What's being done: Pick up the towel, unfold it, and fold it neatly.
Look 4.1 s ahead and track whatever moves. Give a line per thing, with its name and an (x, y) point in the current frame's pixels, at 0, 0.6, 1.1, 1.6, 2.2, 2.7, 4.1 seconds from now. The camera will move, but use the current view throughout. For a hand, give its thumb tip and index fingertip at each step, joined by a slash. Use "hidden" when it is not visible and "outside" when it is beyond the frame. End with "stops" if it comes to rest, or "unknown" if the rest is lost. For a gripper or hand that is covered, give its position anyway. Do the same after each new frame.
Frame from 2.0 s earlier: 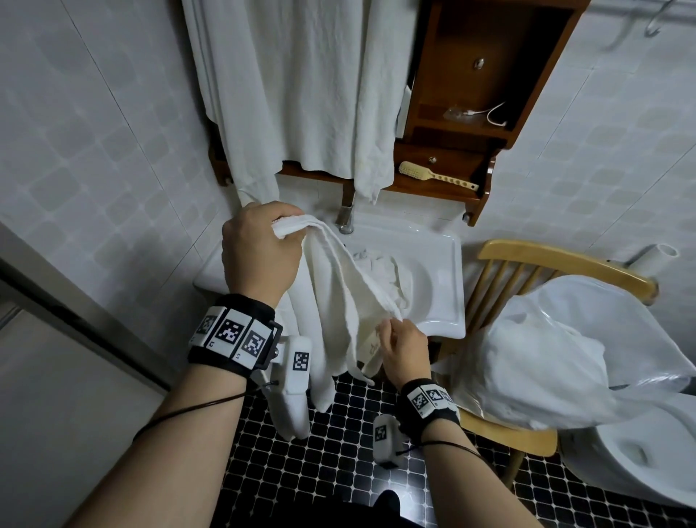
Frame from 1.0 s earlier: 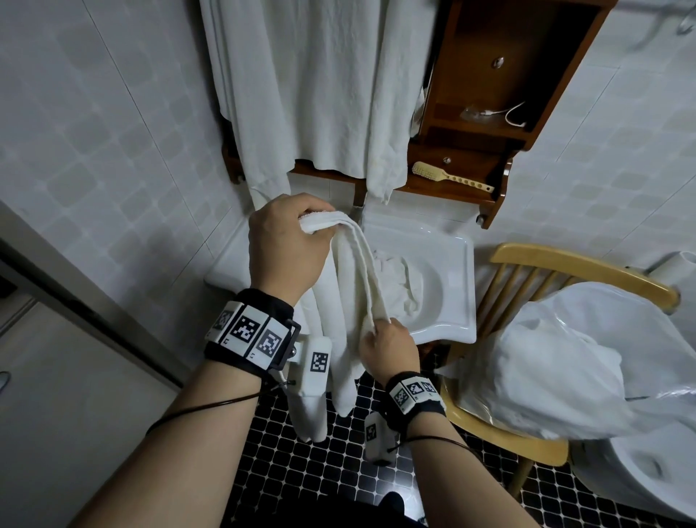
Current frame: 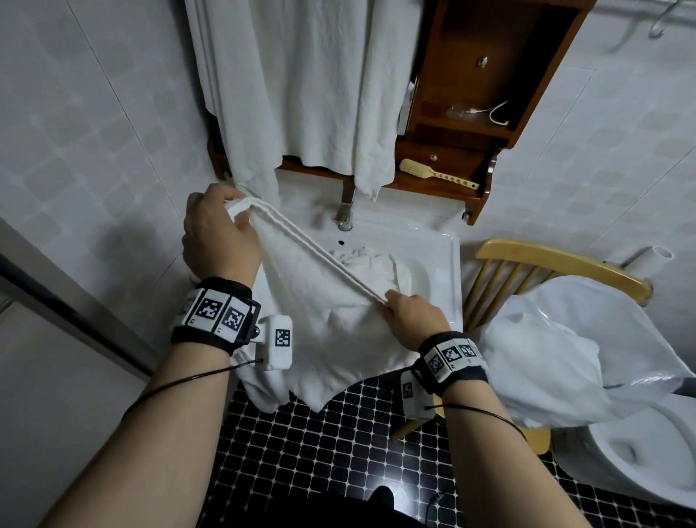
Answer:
white towel: (318, 310) (326, 316) (334, 330) (346, 348) (344, 351) (303, 348) (333, 362)
left hand: (238, 214)/(237, 197) (230, 236)/(238, 222) (246, 300)/(242, 299) (336, 300)/(343, 289) (299, 281)/(302, 282) (272, 275)/(306, 274) (262, 286)/(282, 283)
right hand: (385, 303)/(391, 307) (401, 286)/(405, 295) (374, 258)/(388, 269) (341, 264)/(360, 276) (377, 297)/(378, 299) (333, 334)/(333, 330) (344, 314)/(356, 316)

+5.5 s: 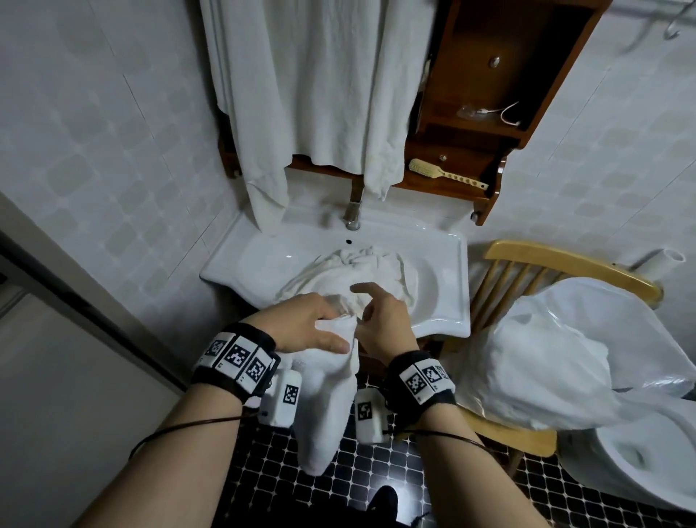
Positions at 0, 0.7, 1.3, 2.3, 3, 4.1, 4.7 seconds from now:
white towel: (326, 386) (339, 382) (346, 349) (261, 338) (276, 240) (390, 273) (362, 272)
left hand: (350, 345)/(322, 338) (333, 351)/(339, 298) (327, 322)/(303, 312) (221, 317)/(215, 302) (247, 185)/(242, 196) (417, 308)/(425, 298) (334, 281)/(341, 279)
right hand: (362, 316)/(350, 295) (344, 342)/(343, 328) (375, 294)/(389, 285) (255, 310)/(265, 306) (312, 200)/(317, 201) (457, 269)/(461, 276) (366, 268)/(373, 260)

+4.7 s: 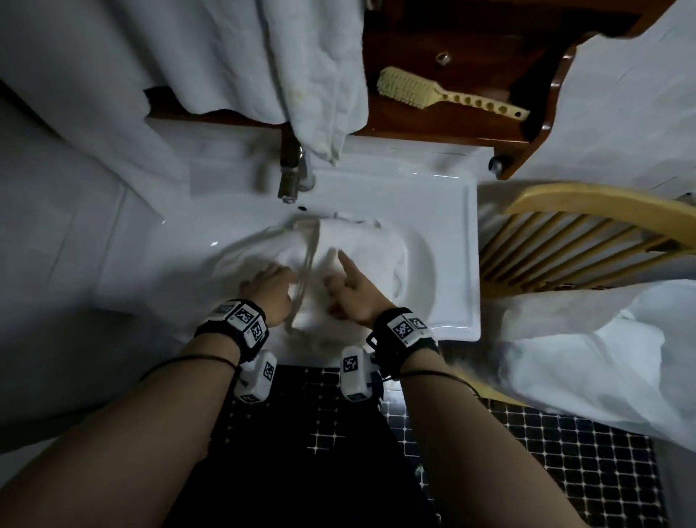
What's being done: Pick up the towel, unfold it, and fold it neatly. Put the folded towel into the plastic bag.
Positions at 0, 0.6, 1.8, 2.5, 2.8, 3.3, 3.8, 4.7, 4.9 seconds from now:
white towel: (321, 278) (302, 279) (376, 278) (355, 276) (349, 277) (363, 294) (397, 335) outside outside
left hand: (282, 296)/(293, 283) (239, 309)/(238, 303) (317, 293)/(321, 284) (339, 283)/(330, 292) (332, 270)/(334, 293) unknown
right hand: (322, 286)/(335, 257) (338, 294)/(382, 294) (359, 298)/(396, 244) (361, 287)/(402, 290) (361, 287)/(364, 277) unknown

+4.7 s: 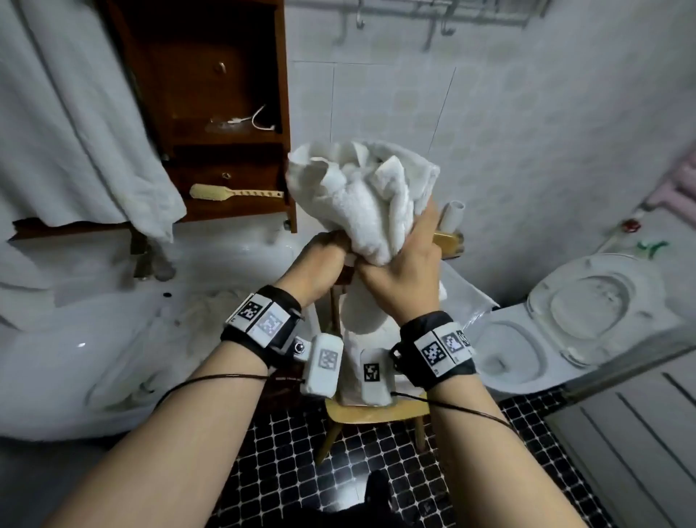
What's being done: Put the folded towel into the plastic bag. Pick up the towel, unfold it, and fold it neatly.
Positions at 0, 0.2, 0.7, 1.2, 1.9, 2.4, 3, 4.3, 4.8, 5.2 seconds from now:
white towel: (364, 207) (405, 226) (419, 276) (383, 317) (383, 337) (375, 336) (415, 335) stops
white towel with gold embroidery: (174, 343) (174, 343) (174, 343) (174, 343) (174, 343) (174, 343) (174, 343) (171, 324) (180, 314) (123, 303)
clear plastic bag: (408, 321) (404, 329) (399, 339) (399, 329) (409, 330) (405, 328) (428, 334) stops
left hand: (354, 239)/(368, 249) (388, 271)/(390, 278) (367, 314)/(364, 317) (370, 320)/(369, 295) (366, 316)/(363, 295) (360, 318)/(357, 295) (309, 312)/(318, 304) (176, 367)/(175, 358) (178, 326)/(169, 312) (57, 237)/(28, 215)
right hand: (360, 248)/(405, 210) (435, 249)/(445, 227) (442, 282)/(431, 257) (414, 311)/(399, 311) (405, 358)/(374, 316) (390, 354)/(366, 316) (318, 290)/(324, 288) (188, 366)/(186, 348) (156, 292)/(166, 275) (115, 340)/(134, 260)

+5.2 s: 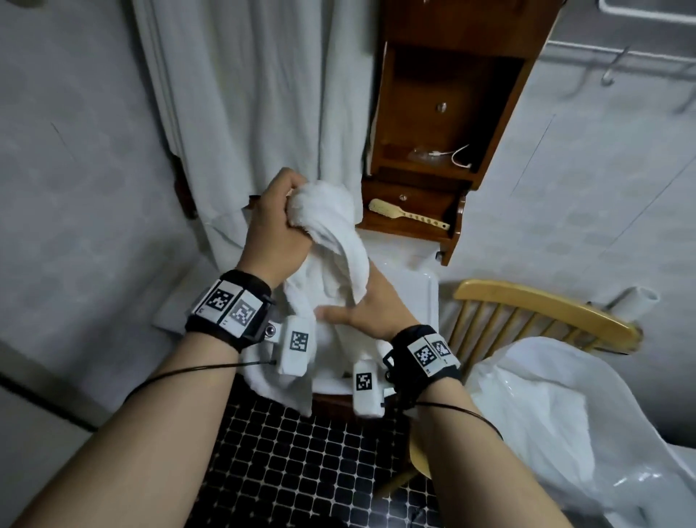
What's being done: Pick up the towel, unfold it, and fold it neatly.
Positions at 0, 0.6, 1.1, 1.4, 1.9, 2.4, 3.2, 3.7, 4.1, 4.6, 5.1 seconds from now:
white towel with gold embroidery: (321, 283) (282, 305) (264, 299) (253, 290) (271, 299) (239, 340) (376, 452) (333, 400) (306, 393) (290, 385) (297, 361)
left hand: (312, 222)/(305, 202) (233, 237)/(256, 215) (190, 208)/(229, 182) (143, 185)/(160, 151) (258, 243)/(255, 249) (224, 314)/(229, 289) (361, 451)/(361, 432) (261, 343)/(264, 351) (273, 359)/(281, 343) (266, 356)/(243, 363) (224, 338)/(231, 345)
right hand: (314, 311)/(339, 252) (297, 244)/(307, 244) (316, 284)/(311, 275) (331, 293)/(330, 297) (253, 227)/(283, 180) (211, 347)/(212, 334) (400, 392)/(411, 372) (418, 394)/(412, 388) (323, 355)/(366, 313) (326, 321)/(331, 322) (350, 315)/(387, 303)

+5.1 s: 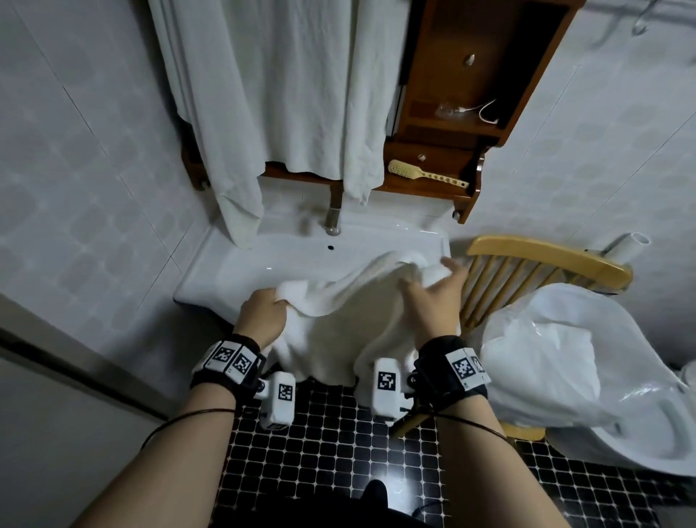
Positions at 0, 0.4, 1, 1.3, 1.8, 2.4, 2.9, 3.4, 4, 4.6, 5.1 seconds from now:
white towel with gold embroidery: (346, 321) (340, 367) (346, 332) (347, 328) (347, 341) (336, 352) (322, 363) (325, 350) (321, 356) (327, 360) (333, 361)
left hand: (278, 305)/(284, 311) (361, 307)/(343, 310) (293, 274)/(274, 302) (319, 265)/(316, 286) (357, 346)/(343, 324) (324, 264)/(313, 303) (344, 280)/(319, 312) (281, 270)/(269, 287) (284, 266)/(289, 264) (304, 280)/(319, 284) (310, 277)/(312, 274)
right hand: (407, 274)/(439, 259) (340, 314)/(349, 316) (403, 286)/(405, 293) (391, 298)/(383, 284) (388, 280)/(381, 262) (380, 305)/(384, 265) (350, 293)/(333, 278) (378, 274)/(382, 297) (326, 298)/(338, 316) (337, 285)/(336, 306) (350, 292)/(362, 310)

